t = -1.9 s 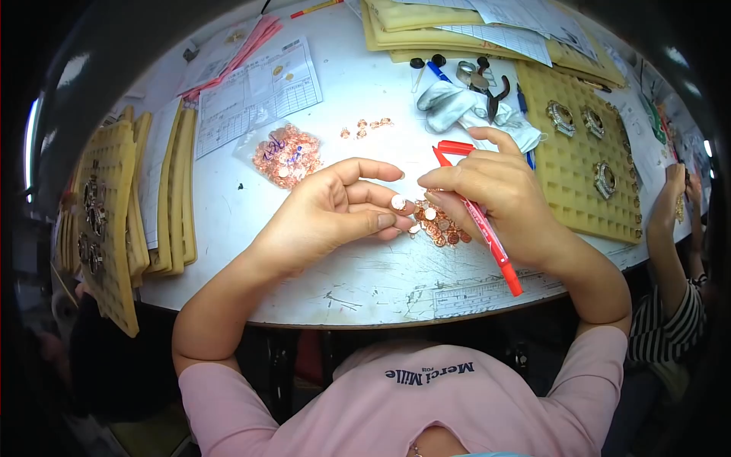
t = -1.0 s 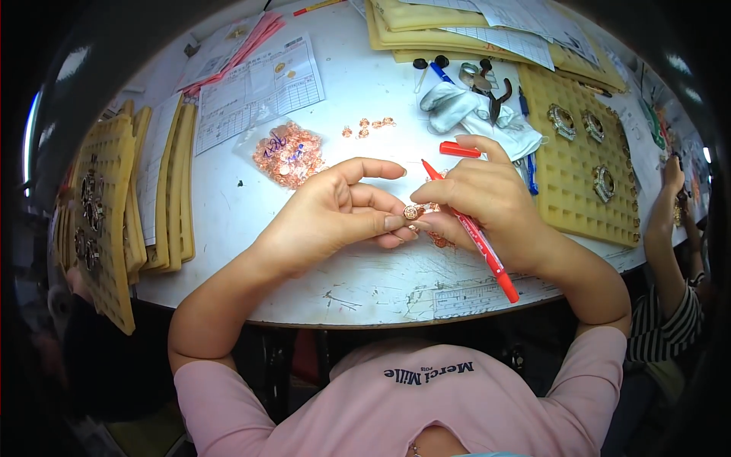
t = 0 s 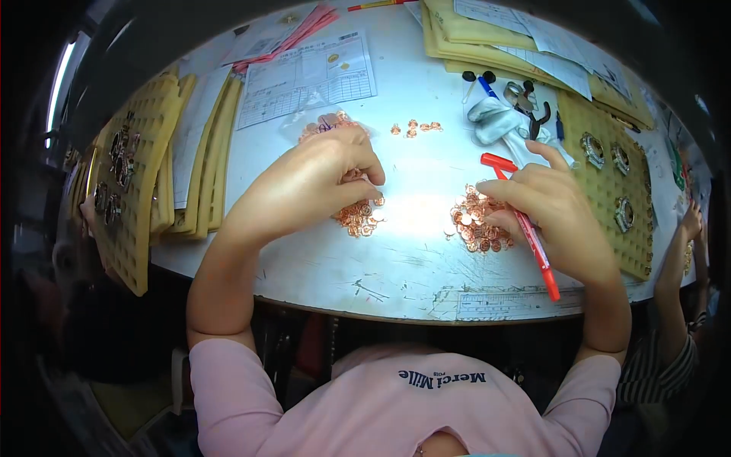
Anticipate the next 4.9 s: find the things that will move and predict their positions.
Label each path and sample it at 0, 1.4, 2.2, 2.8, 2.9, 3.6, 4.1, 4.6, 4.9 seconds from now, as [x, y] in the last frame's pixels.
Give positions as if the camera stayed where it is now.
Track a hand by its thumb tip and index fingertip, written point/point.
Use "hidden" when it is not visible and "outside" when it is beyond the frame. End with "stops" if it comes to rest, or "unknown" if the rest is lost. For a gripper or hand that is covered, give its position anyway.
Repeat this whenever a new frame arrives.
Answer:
red marker pen: [527, 231] [511, 223] [497, 242] [496, 242] [494, 242] [494, 236] [518, 233] [510, 236] [504, 238]
left hand: [371, 190]/[374, 182] [403, 200]/[400, 194] [436, 216]/[442, 195] [435, 216]/[441, 191] [434, 216]/[442, 190] [435, 208]/[440, 184] [369, 206]/[371, 190] [417, 203]/[416, 194] [430, 217]/[438, 184]
right hand: [493, 219]/[489, 196] [471, 205]/[467, 183] [455, 232]/[458, 208] [453, 231]/[456, 207] [454, 228]/[455, 208] [451, 233]/[456, 200] [492, 210]/[488, 193] [480, 210]/[476, 191] [465, 220]/[470, 199]

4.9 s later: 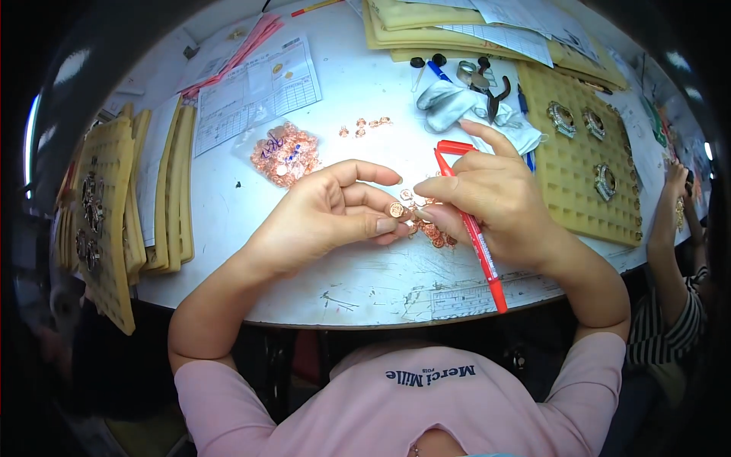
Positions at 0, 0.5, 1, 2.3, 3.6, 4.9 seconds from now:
red marker pen: [473, 230] [467, 231] [465, 232] [490, 213] [465, 235] [488, 222]
small rose-gold disc: [395, 210] [400, 212] [415, 212] hidden hidden hidden
left hand: [390, 218]/[397, 182] [394, 219]/[403, 179] [394, 219]/[401, 178] [352, 197]/[349, 192] [395, 221]/[404, 174] [328, 221]/[326, 212]
right hand: [429, 216]/[430, 194] [426, 222]/[413, 193] [418, 226]/[421, 206] [455, 199]/[449, 171] [423, 234]/[417, 204] [454, 204]/[450, 183]

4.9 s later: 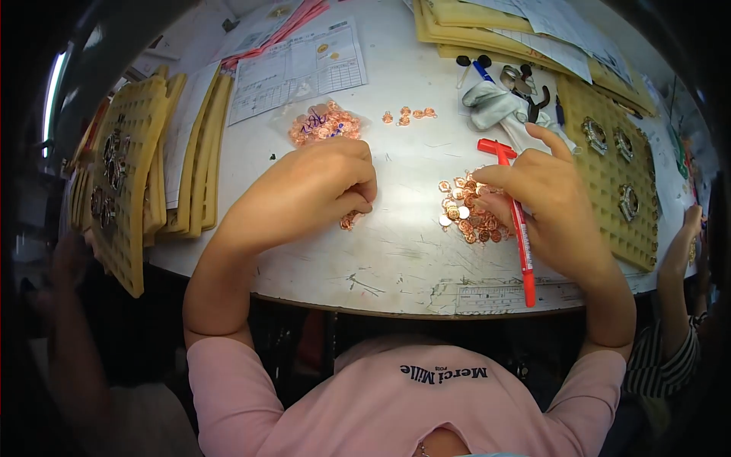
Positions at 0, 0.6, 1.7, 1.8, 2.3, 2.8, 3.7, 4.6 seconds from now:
red marker pen: [519, 224] [505, 227] [504, 229] [503, 229] [507, 226] [469, 236] [451, 194] [455, 157]
small rose-gold disc: hidden [453, 211] [446, 197] [445, 196] [445, 197] hidden hidden hidden
left hand: [361, 204]/[360, 194] [430, 208]/[438, 194] [424, 195]/[434, 175] [424, 194]/[435, 176] [423, 198]/[434, 177] [409, 209]/[421, 182] [358, 144]/[362, 127] [437, 376]/[451, 348]
right hand: [488, 202]/[487, 181] [473, 202]/[471, 183] [475, 204]/[464, 189] [474, 205]/[464, 190] [471, 201]/[463, 184] [435, 215]/[437, 200] [449, 181]/[467, 180] [458, 140]/[470, 142]

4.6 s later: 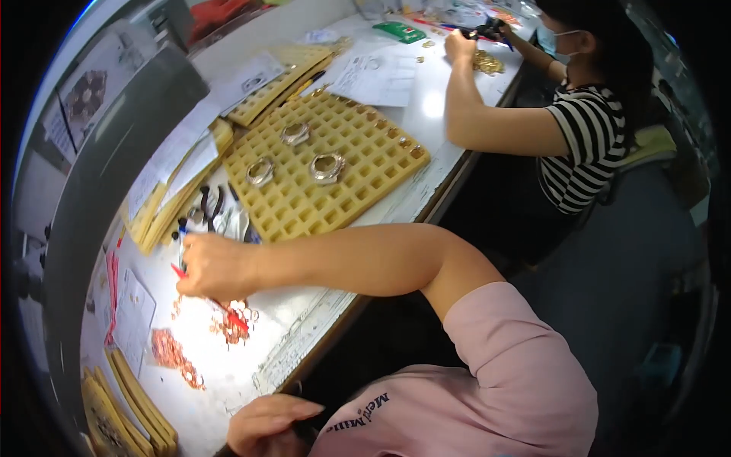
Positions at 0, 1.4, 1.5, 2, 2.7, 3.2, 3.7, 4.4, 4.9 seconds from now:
red marker pen: [212, 298] [232, 257] [233, 257] [229, 269] [243, 299] [242, 301] [244, 321] [238, 321] [252, 325]
small rose-gold disc: hidden hidden hidden hidden [222, 321] [228, 325] [230, 330] [233, 326] [235, 328]
left hand: [260, 437]/[261, 417] [231, 389]/[215, 375] [215, 380]/[200, 371] [206, 370]/[198, 372] [214, 337]/[215, 315] [218, 342]/[221, 319] [218, 340]/[221, 317] [215, 338]/[216, 312] [219, 341]/[215, 310]
right hand: [207, 286]/[208, 284] [208, 259]/[201, 258] [209, 258]/[202, 258] [207, 266]/[199, 271] [223, 304]/[212, 300] [220, 307]/[210, 302] [231, 331]/[207, 324] [222, 326]/[195, 316] [232, 332]/[209, 330]

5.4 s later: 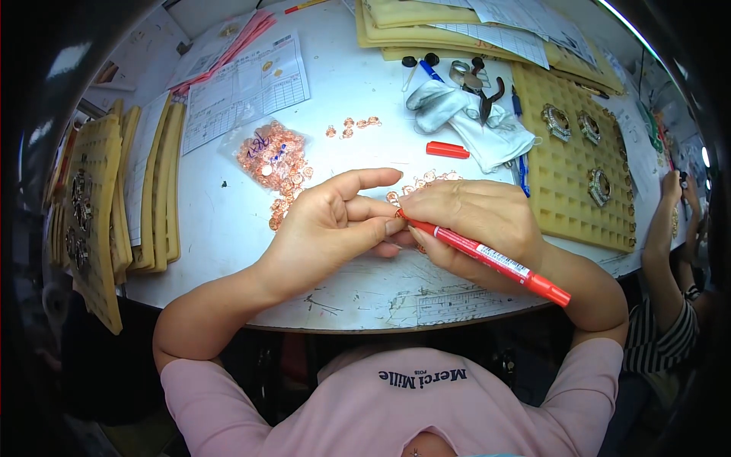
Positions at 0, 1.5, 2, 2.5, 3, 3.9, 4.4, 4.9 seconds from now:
red marker pen: [484, 255] [475, 227] [478, 225] [472, 234] [487, 205] [465, 232] [473, 226] [472, 225]
small rose-gold disc: [401, 215] [413, 206] [416, 206] [414, 211] [358, 128] hidden hidden hidden
left hand: [393, 221]/[398, 177] [388, 205]/[387, 165] [388, 207]/[387, 163] [398, 210]/[392, 163] [323, 136]/[326, 118] [387, 208]/[402, 209] stops
right hand: [422, 227]/[416, 209] [416, 224]/[415, 201] [417, 225]/[423, 202] [414, 228]/[418, 206] [431, 183]/[432, 167] [412, 229]/[415, 196] [416, 216]/[417, 195] [418, 222]/[417, 191]

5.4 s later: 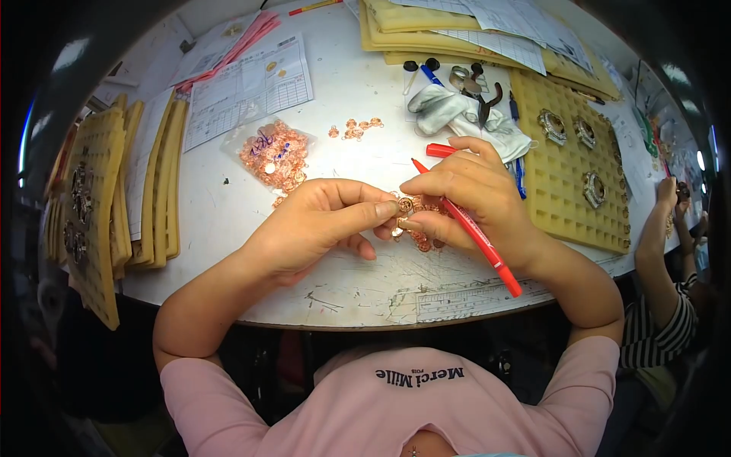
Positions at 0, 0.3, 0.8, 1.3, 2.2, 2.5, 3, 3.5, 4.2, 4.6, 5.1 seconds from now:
red marker pen: [469, 226] [475, 225] [500, 213] [473, 227] [472, 236] [471, 229] [469, 231] [471, 232] [474, 233] [496, 224] [466, 246]
small rose-gold disc: hidden hidden hidden hidden hidden hidden [385, 228] [386, 230] [388, 234] [403, 224] hidden
left hand: [388, 205]/[400, 214] [378, 198]/[391, 201] [303, 210]/[302, 197] [379, 198]/[376, 196] [389, 209]/[406, 217] [386, 206]/[404, 215] [388, 205]/[406, 214] [395, 211]/[410, 222] [391, 204]/[410, 224] [381, 192]/[405, 197] [383, 198]/[402, 192]
right hand: [414, 225]/[412, 192] [426, 213]/[425, 195] [459, 198]/[449, 173] [429, 212]/[420, 189] [414, 221]/[414, 198] [419, 219]/[418, 190] [419, 219]/[416, 195] [416, 220]/[413, 204] [412, 220]/[416, 203] [442, 204]/[442, 193] [417, 230]/[409, 213]

